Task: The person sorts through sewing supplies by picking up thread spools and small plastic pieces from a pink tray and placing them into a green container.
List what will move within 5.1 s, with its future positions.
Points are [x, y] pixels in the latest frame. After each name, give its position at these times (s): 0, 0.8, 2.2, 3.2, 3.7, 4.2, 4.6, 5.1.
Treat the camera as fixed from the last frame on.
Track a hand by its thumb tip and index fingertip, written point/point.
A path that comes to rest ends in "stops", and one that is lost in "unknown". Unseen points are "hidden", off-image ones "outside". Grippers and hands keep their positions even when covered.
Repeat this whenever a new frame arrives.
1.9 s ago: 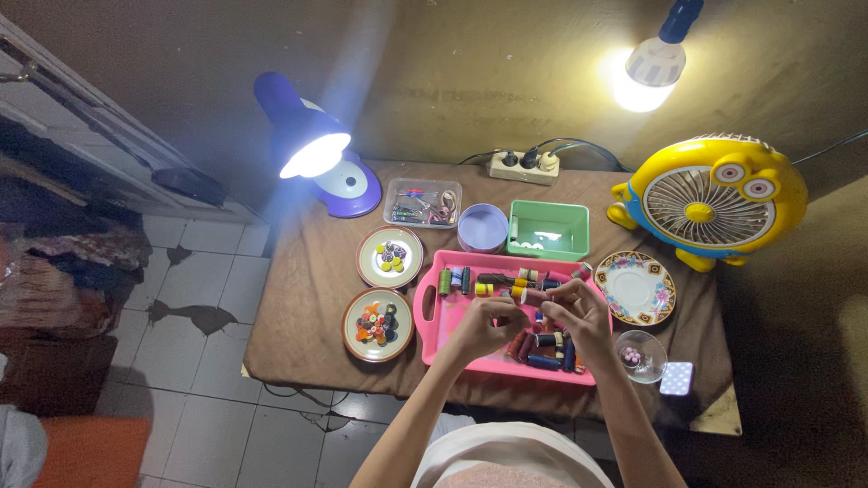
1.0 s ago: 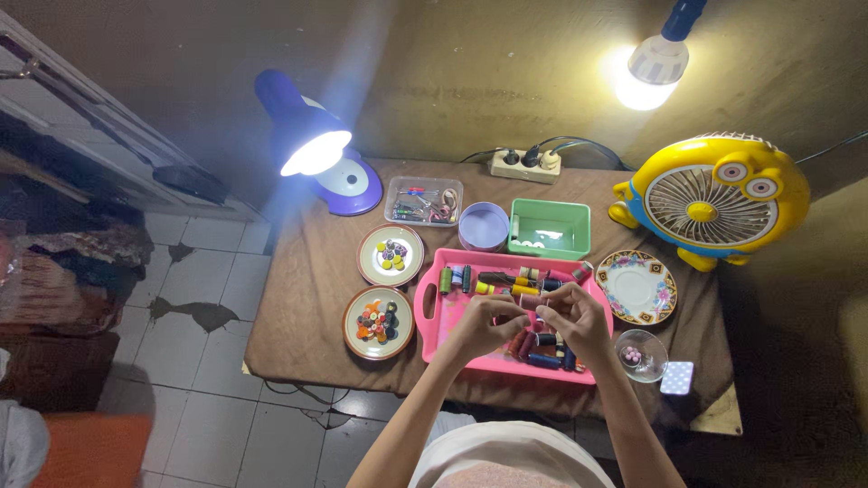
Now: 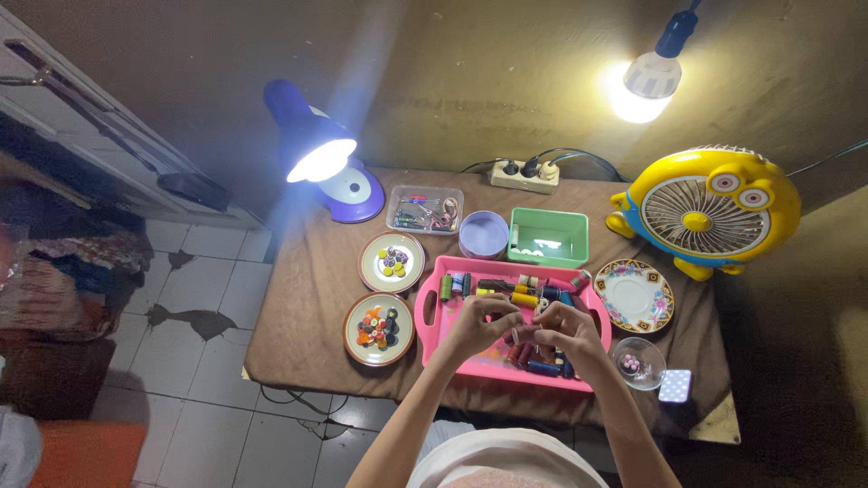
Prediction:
dusty pink thread spool: [528, 335] [527, 336] [530, 318] [530, 340] [540, 312] [544, 323] [536, 324] [525, 305]
left hand: [517, 317]/[519, 316] [517, 319]/[519, 318] [524, 322]/[525, 319] [522, 320]/[524, 319] [540, 331]/[543, 328] [535, 316]/[539, 313] [527, 323]/[529, 322] [518, 320]/[520, 319]
right hand: [538, 333]/[539, 326] [537, 337]/[538, 328] [538, 326]/[541, 318] [540, 340]/[543, 333] [549, 321]/[554, 312] [558, 327]/[558, 318] [543, 327]/[548, 319] [536, 312]/[540, 305]

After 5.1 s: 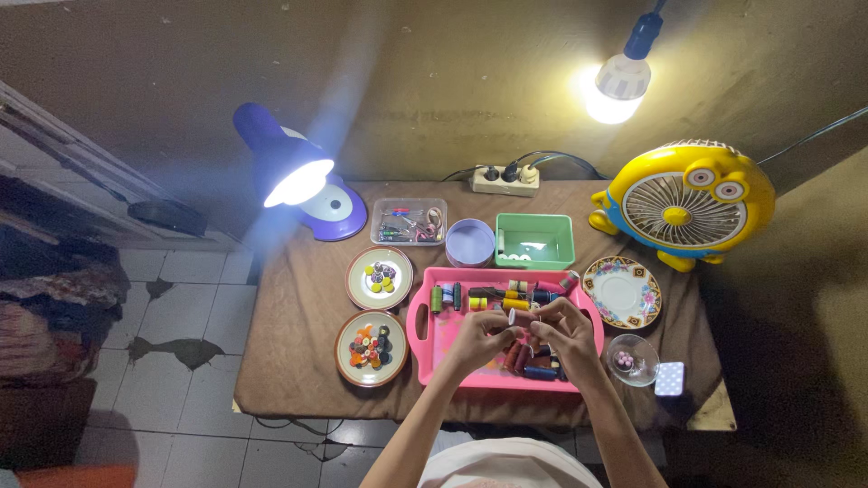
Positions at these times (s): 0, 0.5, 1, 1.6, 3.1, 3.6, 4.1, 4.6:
dusty pink thread spool: [522, 319] [514, 336] [515, 305] [524, 328] [521, 335] [520, 313] [514, 335] [527, 316]
left hand: [517, 334]/[518, 332] [505, 317]/[505, 315] [511, 328]/[515, 327] [518, 329]/[521, 325] [515, 318]/[515, 317] [513, 336]/[515, 334] [506, 323]/[508, 322] [525, 333]/[523, 328]

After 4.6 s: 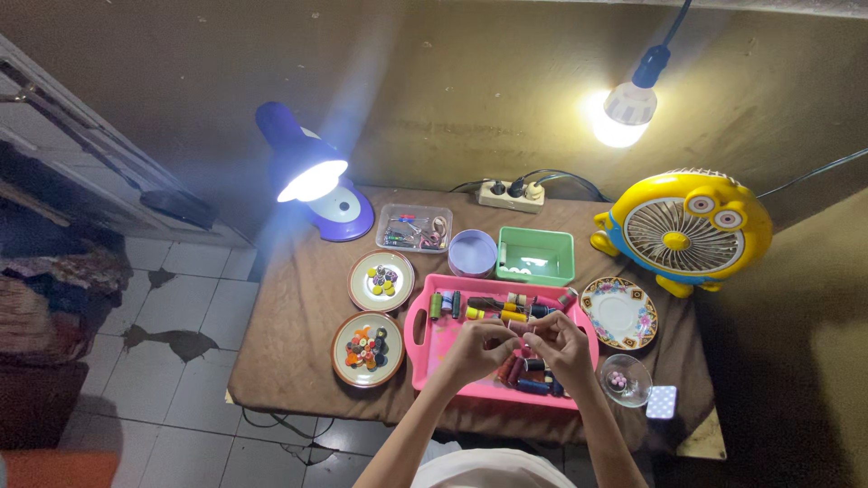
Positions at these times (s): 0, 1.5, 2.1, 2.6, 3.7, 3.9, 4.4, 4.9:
dusty pink thread spool: [521, 328] [513, 317] [506, 328] [509, 347] [536, 325] [529, 332] [512, 327] [500, 337]
left hand: [517, 343]/[516, 339] [509, 338]/[511, 334] [500, 334]/[507, 330] [500, 327]/[502, 326] [530, 348]/[532, 345] [524, 337]/[523, 334] [504, 331]/[510, 328] [492, 319]/[495, 317]
right hand: [528, 336]/[532, 327] [521, 325]/[526, 317] [519, 331]/[521, 325] [515, 347]/[519, 341] [546, 331]/[549, 323] [537, 337]/[540, 330] [525, 331]/[526, 324] [509, 338]/[512, 331]

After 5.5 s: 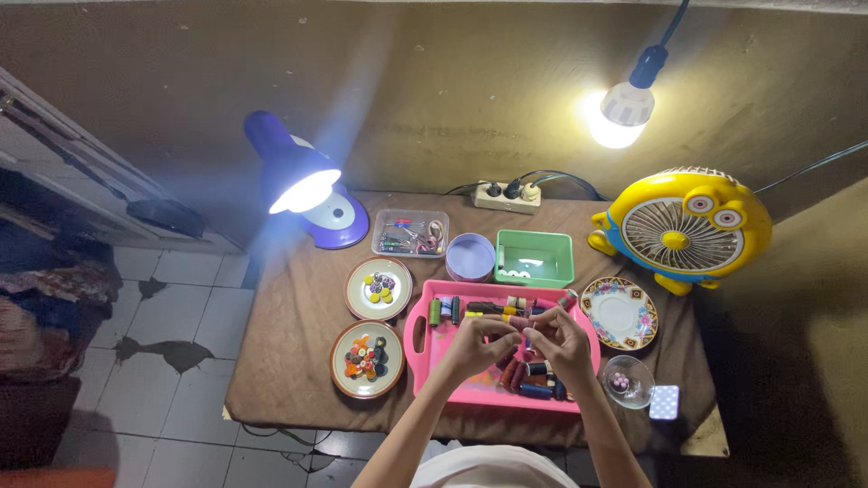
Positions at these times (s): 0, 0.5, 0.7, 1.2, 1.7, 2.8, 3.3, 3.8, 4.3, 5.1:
dusty pink thread spool: [522, 323] [533, 336] [537, 326] [528, 348] [526, 333] [520, 348] [526, 327] [527, 343] [523, 348] [524, 353]
left hand: [516, 338]/[519, 334] [521, 336]/[523, 331] [529, 350]/[530, 350] [520, 332]/[522, 326] [519, 345]/[520, 341] [512, 332]/[515, 328] [520, 350]/[525, 345] [516, 336]/[518, 331] [517, 343]/[518, 339] [515, 336]/[517, 333]
right hand: [530, 331]/[533, 324] [549, 340]/[547, 332] [547, 332]/[551, 324] [540, 345]/[540, 339] [535, 337]/[538, 330] [527, 349]/[530, 340] [535, 333]/[539, 324] [539, 345]/[538, 337] [532, 352]/[536, 346] [534, 354]/[537, 347]

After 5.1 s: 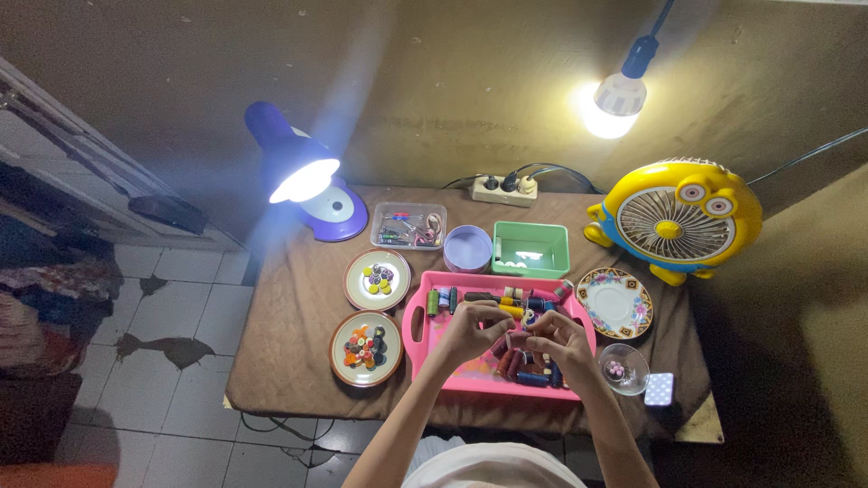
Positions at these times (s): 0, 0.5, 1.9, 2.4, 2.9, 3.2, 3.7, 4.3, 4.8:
dusty pink thread spool: [519, 340] [522, 316] [537, 331] [542, 347] [549, 332] [543, 346] [546, 330] [537, 344] [527, 322]
left hand: [510, 323]/[512, 320] [512, 328]/[514, 323] [529, 349]/[534, 347] [533, 333]/[533, 327] [542, 353]/[542, 349] [535, 337]/[537, 332] [536, 350]/[539, 347] [526, 327]/[528, 320] [518, 331]/[520, 326]
right hand: [529, 342]/[532, 334] [530, 323]/[535, 315] [548, 336]/[550, 328] [549, 347]/[552, 340] [560, 337]/[563, 331] [551, 344]/[554, 339] [558, 332]/[558, 326] [548, 341]/[550, 335] [535, 326]/[538, 318]

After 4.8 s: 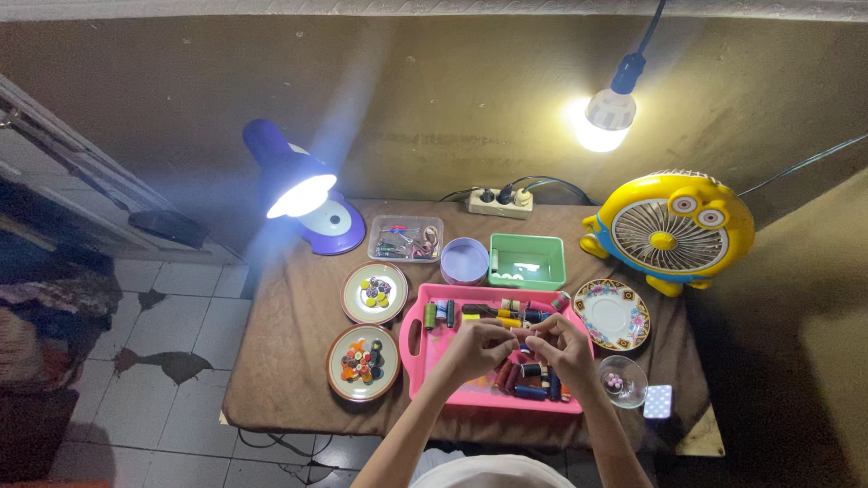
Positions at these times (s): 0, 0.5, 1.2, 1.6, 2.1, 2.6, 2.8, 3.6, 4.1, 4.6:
dusty pink thread spool: [522, 335] [521, 324] [531, 348] [534, 344] [535, 361] [528, 354] [520, 368] [534, 366] [544, 350] [535, 367]
left hand: [514, 344]/[515, 339] [510, 332]/[512, 326] [518, 337]/[521, 333] [530, 365]/[534, 363] [522, 348]/[525, 341] [518, 359]/[518, 356] [512, 351]/[514, 347] [526, 352]/[525, 347] [539, 368]/[541, 365] [527, 349]/[527, 345]
right hand: [530, 338]/[533, 331] [533, 329]/[534, 322] [545, 347]/[542, 342] [544, 350]/[547, 341] [549, 358]/[548, 353] [535, 358]/[539, 350] [533, 365]/[535, 360] [548, 365]/[550, 358] [552, 356]/[555, 347] [546, 364]/[545, 357]

